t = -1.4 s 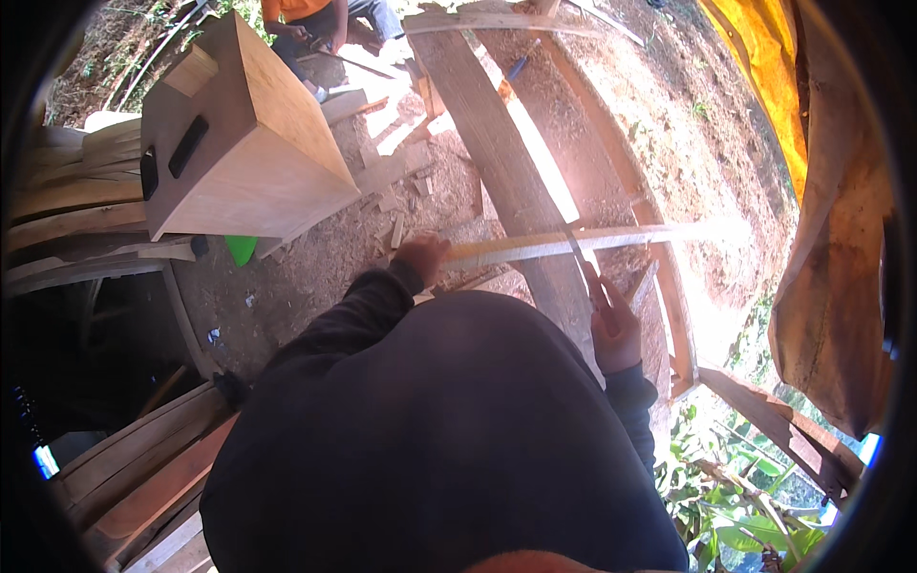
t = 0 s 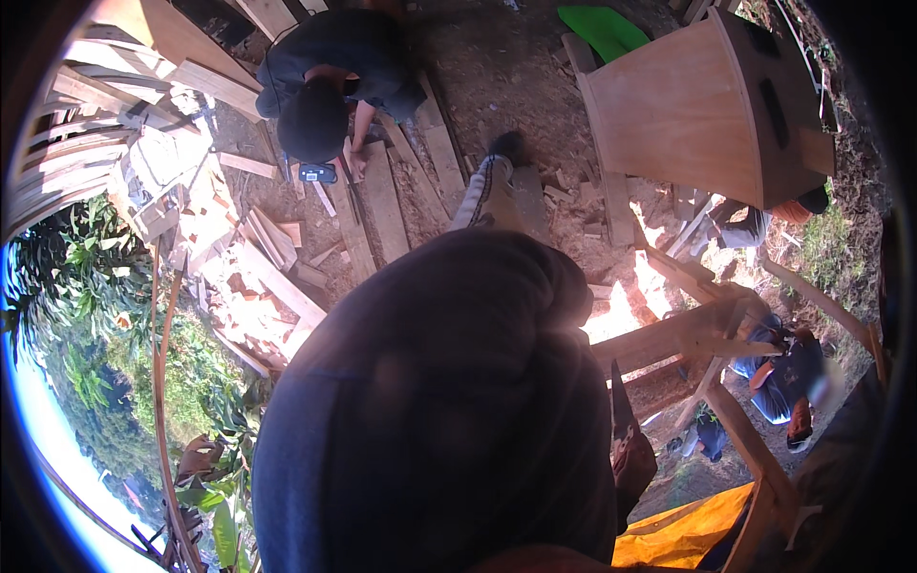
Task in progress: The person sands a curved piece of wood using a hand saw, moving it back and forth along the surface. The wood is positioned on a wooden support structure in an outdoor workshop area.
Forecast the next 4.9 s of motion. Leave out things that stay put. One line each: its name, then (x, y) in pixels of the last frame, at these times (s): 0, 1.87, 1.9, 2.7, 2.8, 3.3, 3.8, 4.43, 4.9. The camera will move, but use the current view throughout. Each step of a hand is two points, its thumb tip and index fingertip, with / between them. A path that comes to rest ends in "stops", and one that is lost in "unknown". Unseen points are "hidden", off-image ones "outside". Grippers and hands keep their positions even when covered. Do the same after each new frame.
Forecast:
hand saw with red handle: (622, 411) (567, 412) (565, 412) (544, 394) (544, 392) (545, 393) (549, 386) (542, 389) (547, 398)
left hand: (581, 337)/(582, 331) (535, 296)/(546, 281) (535, 296)/(546, 280) (534, 315)/(536, 291) (533, 315)/(532, 291) (537, 309)/(538, 284) (530, 310)/(533, 289) (530, 314)/(528, 290) (533, 318)/(532, 293)
right hand: (627, 446)/(629, 440) (529, 437)/(539, 433) (526, 437)/(536, 433) (493, 421)/(500, 421) (494, 418)/(501, 419) (492, 421)/(498, 421) (499, 415)/(507, 414) (487, 420)/(495, 420) (501, 430)/(509, 427)

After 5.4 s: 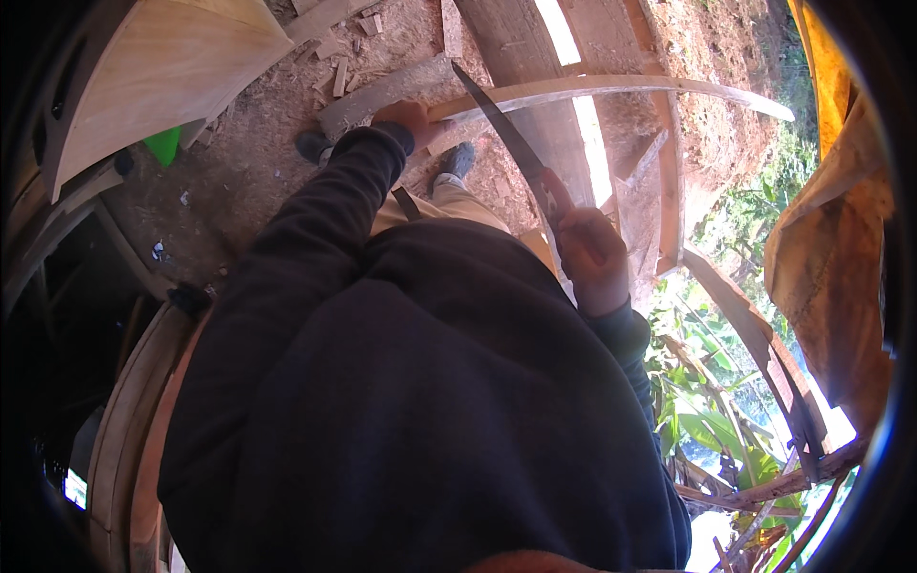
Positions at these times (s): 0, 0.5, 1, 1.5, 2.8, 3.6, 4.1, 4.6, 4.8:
hand saw with red handle: (526, 159) (533, 176) (521, 163) (514, 146) (499, 118) (462, 83) (474, 90) (476, 97) (510, 136)
left hand: (451, 126)/(423, 117) (436, 134)/(423, 121) (437, 136)/(426, 128) (443, 142)/(429, 132) stops
right hand: (566, 236)/(563, 227) (576, 251)/(574, 245) (553, 225)/(553, 222) (549, 204)/(544, 189) (536, 167)/(530, 161) (497, 125)/(492, 120) (510, 127)/(504, 123) (514, 142)/(510, 140) (538, 179)/(534, 177)

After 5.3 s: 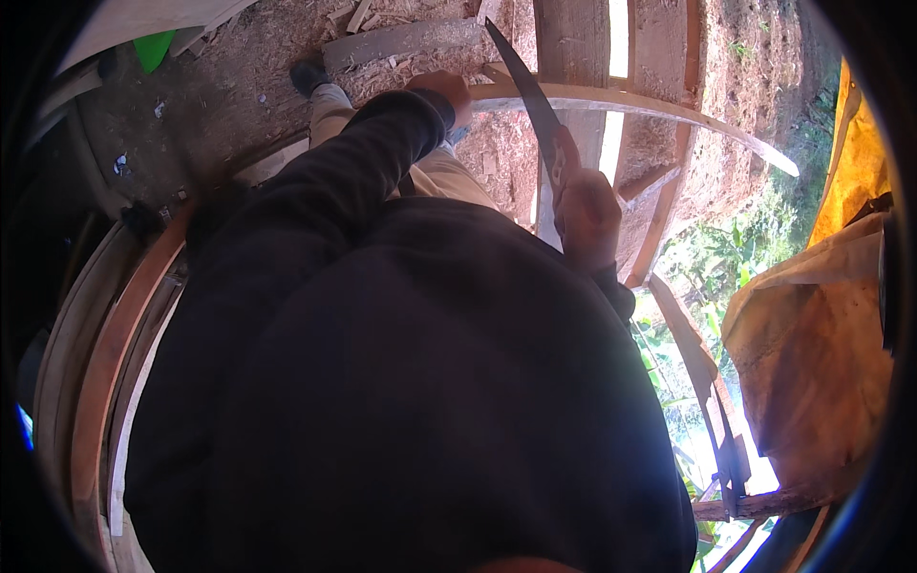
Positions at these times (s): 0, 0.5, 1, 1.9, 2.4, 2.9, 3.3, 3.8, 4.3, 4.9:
hand saw with red handle: (545, 122) (539, 110) (537, 98) (554, 138) (535, 90) (534, 106) (522, 83) (556, 121) (566, 160) (520, 68)
left hand: (458, 109)/(451, 97) (459, 103)/(448, 94) (457, 98)/(448, 89) (454, 96)/(447, 85) (454, 90)/(444, 79) (461, 117)/(452, 112) (464, 121)/(452, 110) (457, 95)/(446, 87) (460, 103)/(450, 91) (462, 118)/(451, 105)
right hand: (562, 163)/(556, 162) (552, 159)/(548, 149) (559, 149)/(553, 142) (576, 202)/(571, 196) (545, 149)/(544, 137) (553, 165)/(550, 151) (544, 124)/(540, 119) (575, 185)/(571, 180) (588, 240)/(588, 236) (541, 106)/(538, 98)

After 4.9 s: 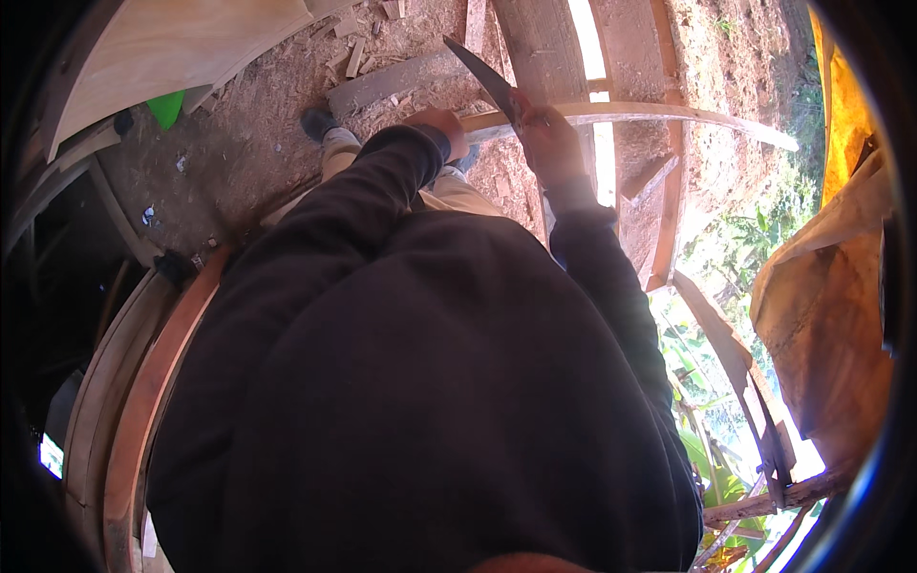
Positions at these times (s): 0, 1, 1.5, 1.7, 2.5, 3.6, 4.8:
hand saw with red handle: (500, 92) (533, 60) (607, 105) (595, 117) (585, 147) (581, 169) (598, 186)
long narrow wooden strip: (596, 112) (631, 108) (643, 109) (642, 107) (598, 112) (616, 109) (622, 112)
left hand: (459, 147)/(448, 136) (448, 109)/(435, 95) (456, 90)/(445, 70) (457, 71)/(449, 59) (454, 155)/(451, 148) (448, 90)/(442, 76) (456, 124)/(456, 91)
right hand: (526, 124)/(522, 117) (542, 106)/(540, 99) (600, 148)/(602, 141) (596, 167)/(598, 160) (599, 228)/(597, 218) (593, 250)/(600, 208) (607, 270)/(613, 231)

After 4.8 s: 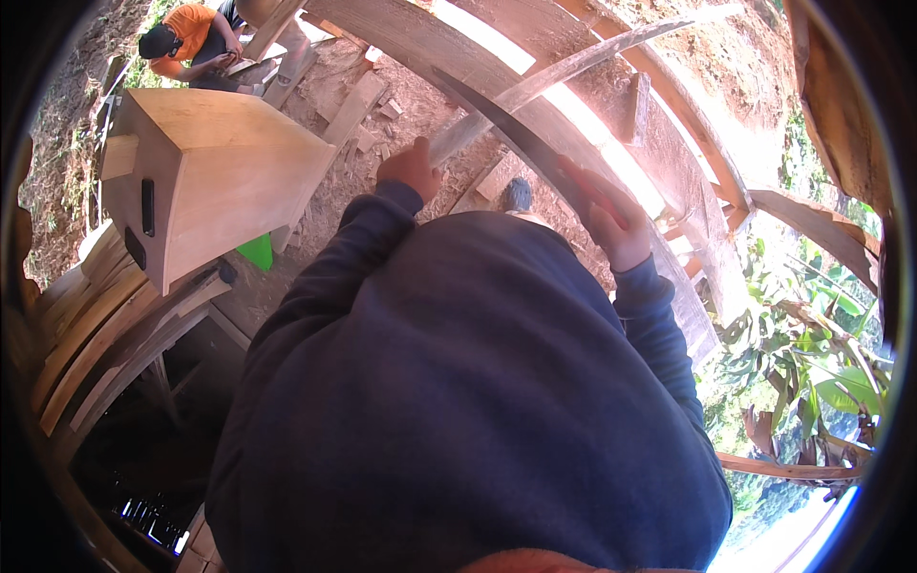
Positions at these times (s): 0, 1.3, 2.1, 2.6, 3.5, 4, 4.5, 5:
hand saw with red handle: (530, 145) (476, 136) (468, 156) (464, 161) (475, 123) (522, 124) (524, 103) (545, 44)
long narrow wooden strip: (553, 74) (523, 75) (523, 90) (525, 89) (518, 83) (512, 91) (522, 87) (512, 100)
left hand: (437, 173)/(423, 150) (399, 162)/(393, 148) (441, 179)/(412, 176) (450, 182)/(422, 181) (443, 162)/(424, 186) (433, 166)/(421, 193) (441, 180)/(419, 190) (436, 181)/(408, 179)
right hand: (595, 211)/(579, 173) (535, 188)/(523, 154) (525, 210)/(516, 204) (528, 211)/(516, 205) (550, 181)/(534, 169) (571, 183)/(559, 170) (563, 171)/(554, 161) (536, 118)/(534, 99)

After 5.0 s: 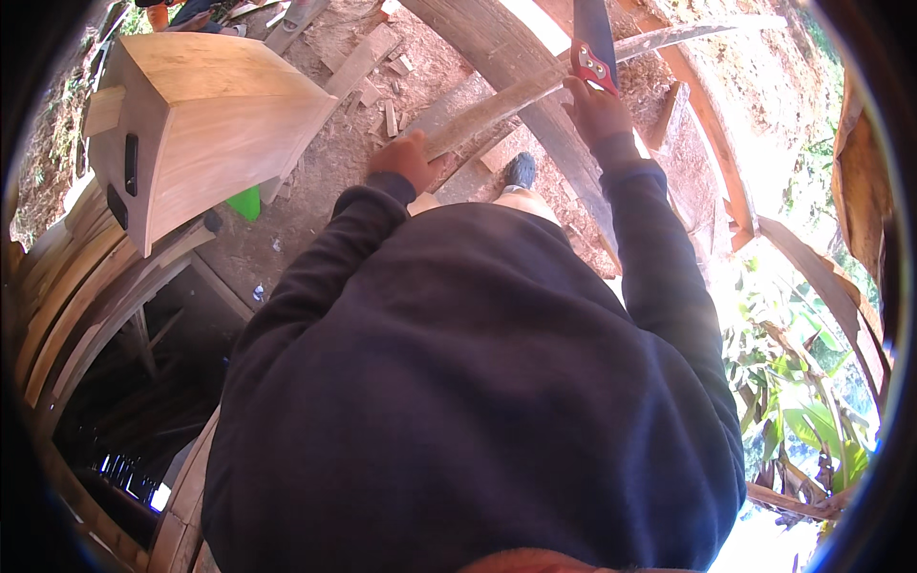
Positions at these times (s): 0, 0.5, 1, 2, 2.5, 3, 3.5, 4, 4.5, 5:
hand saw with red handle: (592, 32) (571, 12) (585, 30) (508, 137) (478, 147) (472, 148) (501, 98) (612, 43) (574, 76) (531, 96)
long narrow wooden strip: (545, 83) (546, 80) (551, 76) (567, 77) (576, 79) (570, 87) (572, 65) (595, 58) (589, 66) (572, 64)
left hand: (449, 156)/(418, 148) (442, 153)/(417, 143) (446, 151)/(421, 140) (482, 161)/(464, 170) (505, 188)/(490, 179) (492, 183)/(489, 177) (460, 155)/(446, 141) (465, 151)/(439, 143) (476, 165)/(452, 169) (458, 143)/(430, 134)
right hand: (566, 106)/(568, 86) (561, 82)/(563, 60) (560, 96)/(569, 72) (571, 200)/(561, 173) (527, 179)/(524, 165) (521, 184)/(513, 172) (555, 165)/(544, 160) (599, 123)/(595, 116) (584, 162)/(578, 155) (584, 179)/(575, 147)

